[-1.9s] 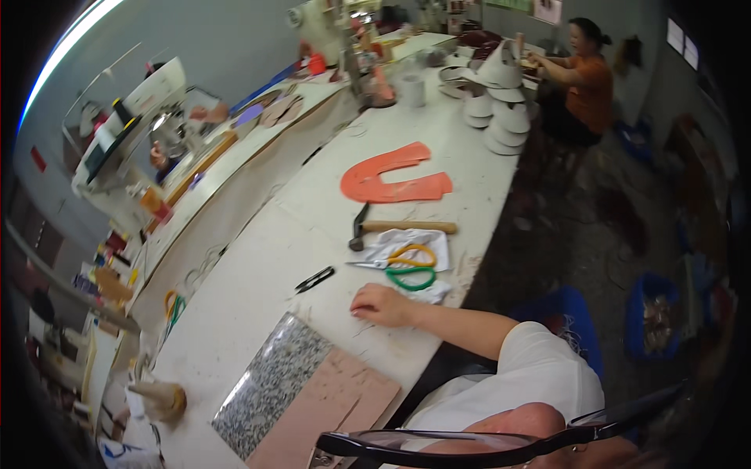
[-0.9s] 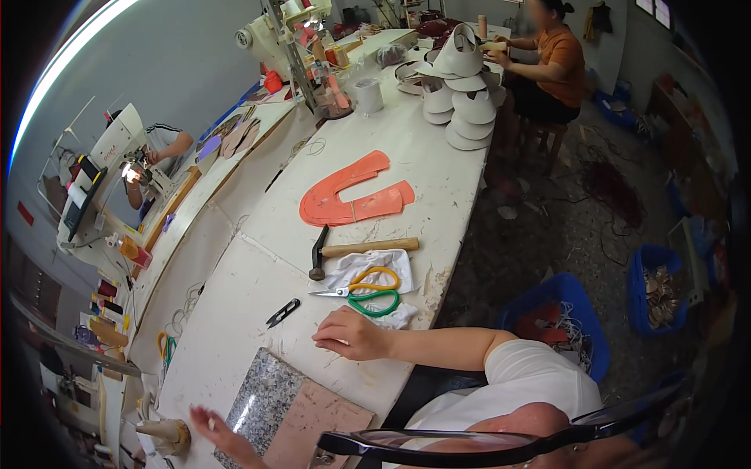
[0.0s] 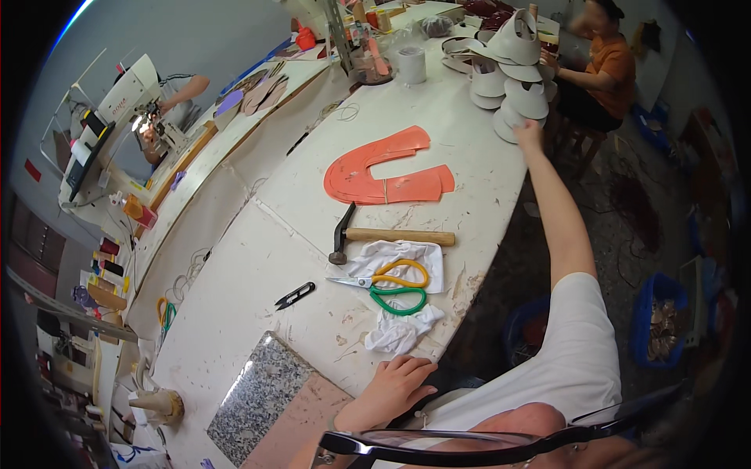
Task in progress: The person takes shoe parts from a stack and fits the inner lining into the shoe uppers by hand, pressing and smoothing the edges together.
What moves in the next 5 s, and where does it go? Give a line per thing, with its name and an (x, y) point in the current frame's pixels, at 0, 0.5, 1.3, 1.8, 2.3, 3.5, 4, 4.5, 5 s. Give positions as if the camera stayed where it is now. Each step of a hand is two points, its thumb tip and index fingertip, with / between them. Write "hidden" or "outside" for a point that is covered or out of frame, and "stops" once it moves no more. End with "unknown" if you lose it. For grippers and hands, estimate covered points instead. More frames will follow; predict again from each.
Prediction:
burgundy shoe upper with tan lining: (516, 34) (496, 39) (492, 35) (479, 33) (318, 269) (310, 393) (291, 410) (254, 426) (236, 426)
inside-out white shoe upper: (514, 52) (495, 56) (491, 53) (487, 59) (372, 304) (350, 235) stops
stack of white shoe uppers: (523, 103) (493, 94) (498, 114) stops
left hand: (434, 391)/(435, 367) (430, 390)/(432, 367) (421, 388)/(427, 366) (417, 396)/(426, 373) (297, 306)/(298, 287) (270, 427)/(256, 418) (251, 430)/(260, 425) (260, 428)/(259, 416) (268, 420)/(269, 404)
right hand: (512, 127)/(524, 122) (476, 121)/(489, 124) (499, 48)/(512, 36) (485, 52)/(491, 41) (387, 285)/(374, 267) (297, 436)/(298, 425) (272, 427)/(272, 420) (256, 391)/(245, 398) (251, 417)/(241, 409)

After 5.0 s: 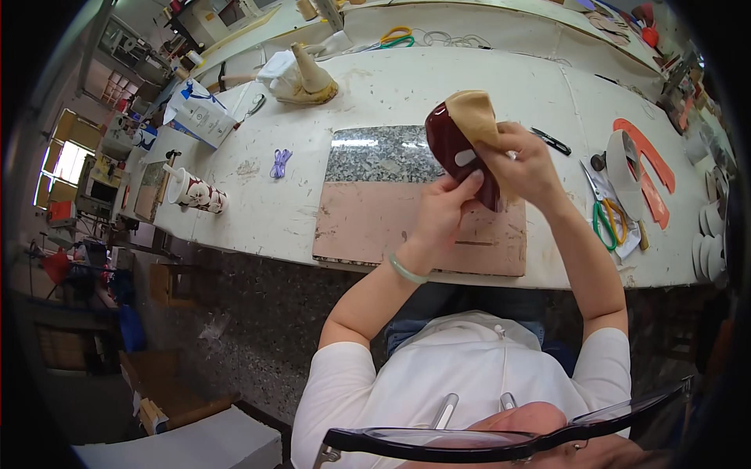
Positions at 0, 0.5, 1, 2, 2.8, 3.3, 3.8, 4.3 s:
burgundy shoe upper with tan lining: (467, 143) (471, 207) (486, 124) (453, 184) (460, 187) (455, 191) (450, 159) (444, 176)
left hand: (475, 174)/(483, 168) (448, 223)/(463, 188) (438, 170)/(440, 169) (438, 222)/(432, 214) (425, 225)/(414, 215) (429, 211)/(438, 200) (425, 202)/(425, 195) (432, 207)/(427, 205)
right hand: (479, 155)/(475, 142) (491, 203)/(489, 191) (489, 172)/(486, 161) (461, 219)/(466, 214) (466, 231)/(444, 230) (460, 219)/(467, 210) (482, 219)/(477, 217) (477, 231)/(461, 214)

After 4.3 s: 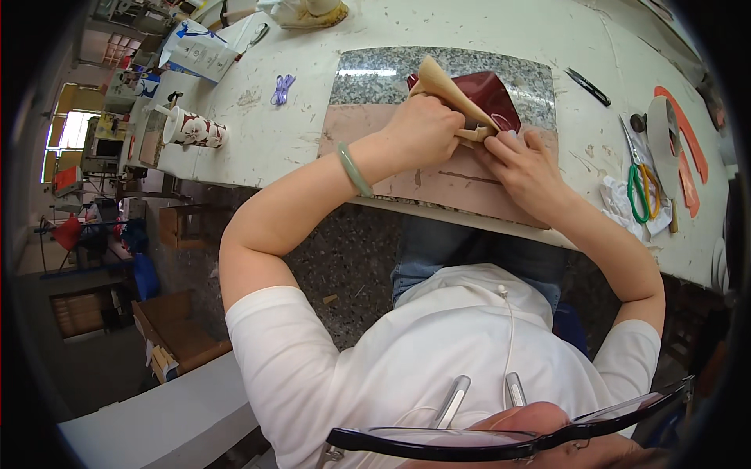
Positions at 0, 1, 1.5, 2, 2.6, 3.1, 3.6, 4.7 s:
burgundy shoe upper with tan lining: (467, 103) (434, 87) (431, 90) (424, 94) (411, 96) (390, 112) (386, 113) (376, 113)
left hand: (452, 137)/(445, 135) (434, 137)/(425, 130) (431, 134)/(420, 126) (412, 135)/(401, 129) (401, 142)/(395, 136) (396, 163)/(388, 156) (394, 149)/(381, 135) (387, 144)/(381, 139)
right hand: (502, 171)/(485, 148) (478, 174)/(479, 171) (478, 166)/(455, 148) (463, 167)/(445, 154) (445, 159)/(444, 155) (448, 168)/(446, 165) (440, 161)/(430, 149) (417, 163)/(418, 158)

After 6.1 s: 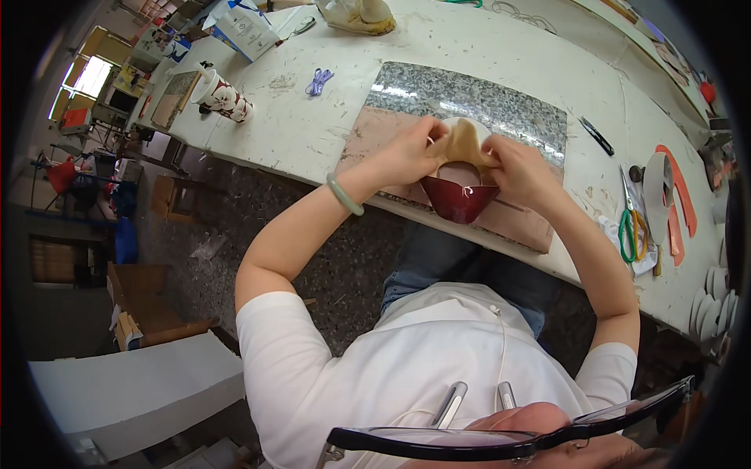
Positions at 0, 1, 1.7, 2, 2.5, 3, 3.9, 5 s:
burgundy shoe upper with tan lining: (460, 170) (462, 176) (465, 175) (468, 178) (469, 181) (470, 181) (464, 174) (452, 193)
left hand: (444, 155)/(444, 137) (469, 158)/(470, 149) (465, 163)/(465, 155) (466, 167)/(466, 158) (481, 165)/(462, 160) (486, 165)/(465, 154) (459, 155)/(438, 144) (451, 175)/(438, 161)
right hand: (490, 170)/(491, 160) (489, 156)/(494, 155) (488, 153)/(492, 137) (482, 184)/(493, 168) (489, 172)/(502, 173) (496, 170)/(502, 160) (490, 175)/(479, 160) (469, 174)/(480, 167)

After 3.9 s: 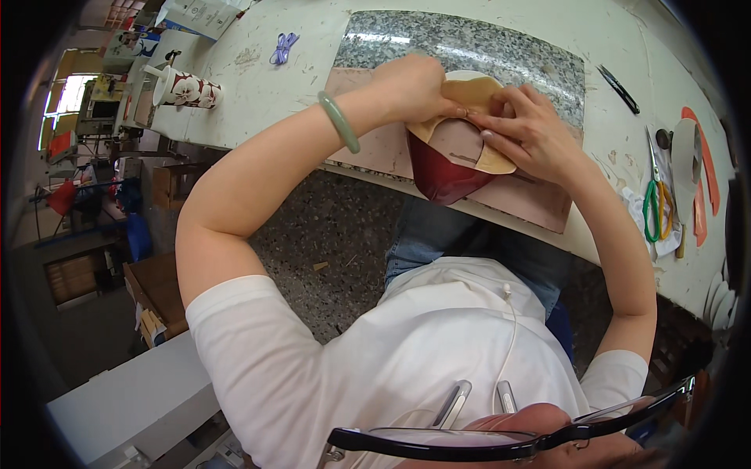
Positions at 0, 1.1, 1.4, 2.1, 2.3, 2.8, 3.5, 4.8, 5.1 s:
burgundy shoe upper with tan lining: (460, 135) (447, 159) (454, 153) (438, 153) (441, 157) (466, 146) (457, 154) stops
left hand: (453, 113)/(427, 100) (444, 138)/(428, 121) (441, 139)/(422, 117) (399, 128)/(395, 115) (398, 124)/(394, 114) (412, 95)/(422, 79) (388, 147)/(402, 116) (398, 144)/(394, 121) (398, 145)/(396, 122)
right hand: (492, 136)/(477, 118) (466, 135)/(480, 125) (490, 107)/(491, 83) (450, 162)/(418, 143) (448, 173)/(412, 153) (531, 184)/(530, 140) (418, 168)/(416, 151) (419, 186)/(409, 164) (404, 169)/(387, 150)

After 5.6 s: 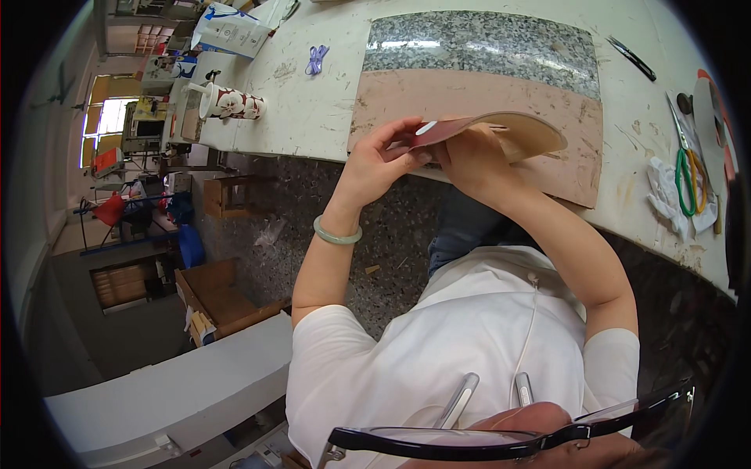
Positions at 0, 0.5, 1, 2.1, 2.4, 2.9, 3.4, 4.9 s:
burgundy shoe upper with tan lining: (475, 135) (468, 151) (420, 62) (469, 134) (475, 149) (481, 133) (488, 173) (526, 84)
left hand: (422, 153)/(420, 122) (420, 145)/(413, 117) (431, 204)/(427, 196) (489, 161)/(493, 149) (499, 157)/(505, 124) (504, 152)/(507, 130) (506, 179)/(519, 152) (523, 53)/(547, 60)
right hand: (436, 143)/(427, 139) (437, 169)/(432, 151) (480, 146)/(485, 147) (515, 167)/(522, 165) (514, 159)/(515, 162) (509, 141)/(510, 122) (546, 183)/(532, 164) (574, 81)/(550, 70)

